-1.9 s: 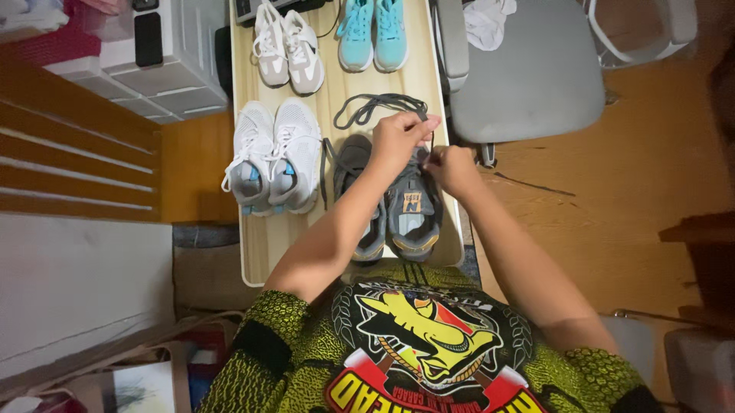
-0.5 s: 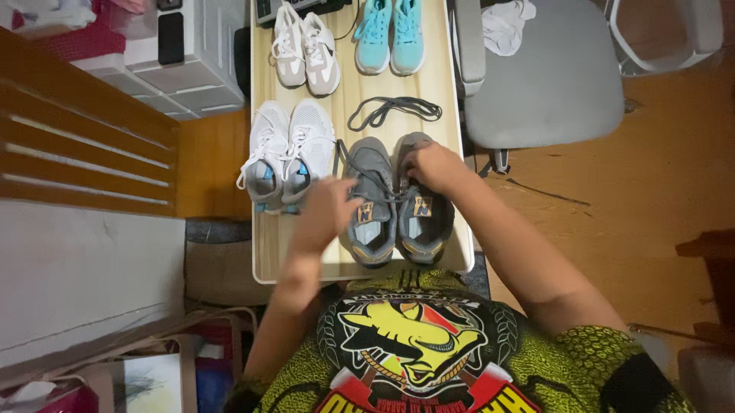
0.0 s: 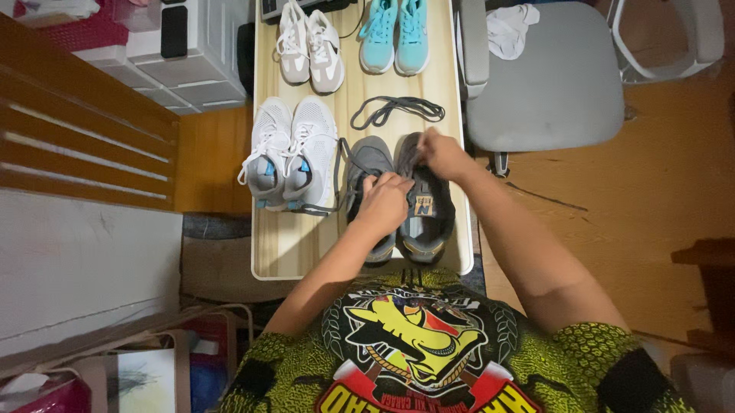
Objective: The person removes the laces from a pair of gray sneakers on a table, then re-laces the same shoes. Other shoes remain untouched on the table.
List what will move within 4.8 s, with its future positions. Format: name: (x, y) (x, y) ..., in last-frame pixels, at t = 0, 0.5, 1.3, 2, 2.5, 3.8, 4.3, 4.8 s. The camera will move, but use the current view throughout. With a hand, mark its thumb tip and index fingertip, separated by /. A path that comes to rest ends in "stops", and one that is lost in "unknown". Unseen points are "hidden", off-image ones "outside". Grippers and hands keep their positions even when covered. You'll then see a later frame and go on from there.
dark gray shoelace: (411, 170) (368, 173) (366, 171) (430, 144) (407, 167) (408, 170) (372, 134) (375, 206)
left hand: (401, 199)/(410, 183) (402, 202)/(409, 188) (400, 199)/(407, 189) (399, 200)/(409, 186) (399, 199)/(409, 184) (397, 198)/(410, 188) (426, 187)/(412, 157) (322, 205)/(325, 204)
right hand: (422, 150)/(420, 149) (407, 170)/(405, 166) (410, 175)/(406, 174) (458, 135)/(453, 126) (413, 168)/(408, 168) (413, 148)/(415, 146) (376, 103)/(377, 104) (428, 143)/(429, 140)

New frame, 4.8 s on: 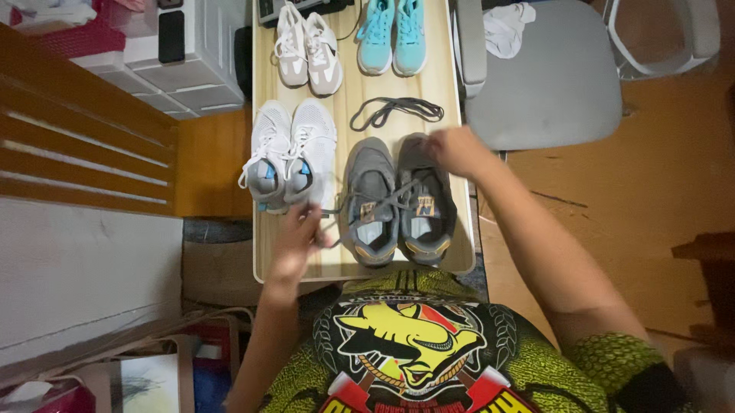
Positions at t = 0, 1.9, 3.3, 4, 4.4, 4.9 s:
dark gray shoelace: (370, 210) (475, 64) (413, 134) stops
left hand: (318, 210)/(320, 209) (428, 172)/(408, 149) (407, 90)/(420, 120) (404, 91)/(418, 118) (403, 92)/(419, 118) (407, 98)/(422, 125)
right hand: (421, 147)/(422, 144) outside (445, 142)/(448, 134) (448, 148)/(448, 143) (439, 156)/(442, 156) (407, 159)/(406, 152)

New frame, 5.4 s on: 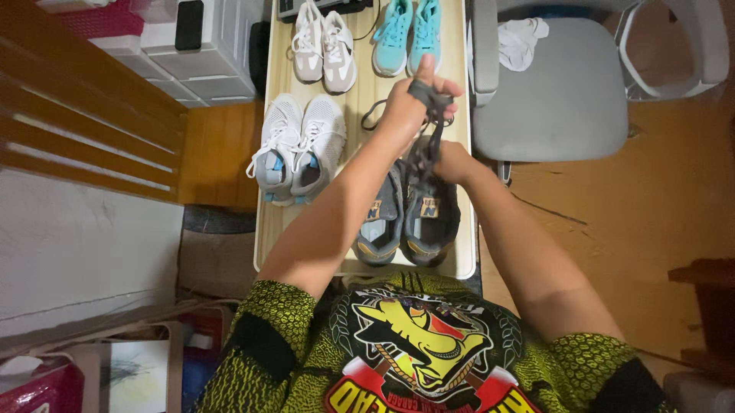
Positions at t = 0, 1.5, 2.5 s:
dark gray shoelace: (434, 109) (372, 41) (427, 109)
left hand: (424, 57)/(455, 95) (329, 20)/(330, 1) (441, 85)/(459, 57)
right hand: (422, 166)/(420, 155) (448, 138)/(445, 149) (450, 106)/(465, 109)

